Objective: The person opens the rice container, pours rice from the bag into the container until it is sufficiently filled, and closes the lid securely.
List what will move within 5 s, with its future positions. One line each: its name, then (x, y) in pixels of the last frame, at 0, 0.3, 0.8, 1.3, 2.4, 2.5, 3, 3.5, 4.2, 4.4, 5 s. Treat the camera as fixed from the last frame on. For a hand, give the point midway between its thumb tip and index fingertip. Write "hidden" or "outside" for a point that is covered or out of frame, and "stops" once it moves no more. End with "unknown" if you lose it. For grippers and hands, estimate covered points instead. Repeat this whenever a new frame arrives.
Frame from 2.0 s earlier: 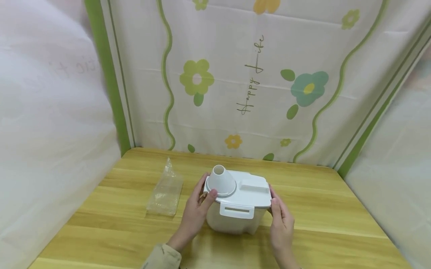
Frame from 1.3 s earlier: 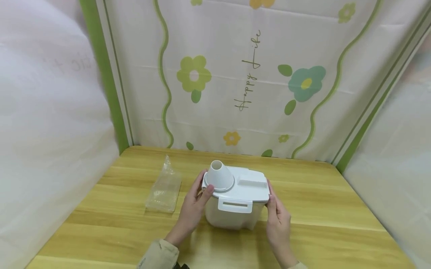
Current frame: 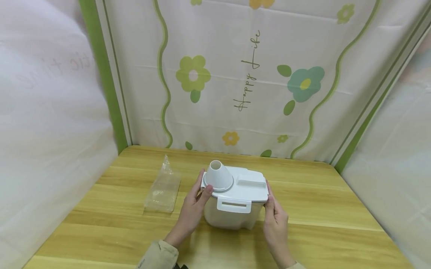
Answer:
right hand: (269, 192) (269, 192) (270, 192) (270, 193) (269, 193) (269, 194) (269, 195) (269, 194) (272, 194) (272, 194) (275, 185)

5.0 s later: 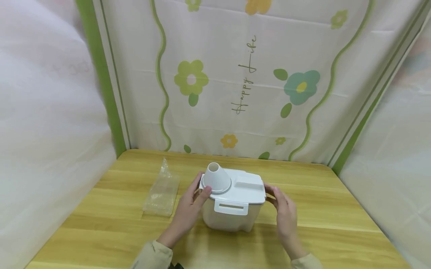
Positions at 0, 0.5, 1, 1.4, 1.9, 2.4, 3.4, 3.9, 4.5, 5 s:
left hand: (205, 180) (205, 189) (214, 204) (215, 203) (212, 196) (212, 185) (215, 171) (209, 174) (205, 188) (206, 189)
right hand: (272, 187) (259, 169) (246, 171) (246, 174) (249, 179) (257, 192) (247, 197) (247, 194) stops

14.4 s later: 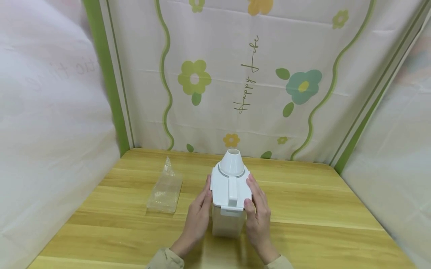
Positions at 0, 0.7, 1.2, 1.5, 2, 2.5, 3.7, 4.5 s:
left hand: (210, 185) (211, 185) (209, 184) (209, 184) (209, 184) (210, 184) (209, 184) (222, 188)

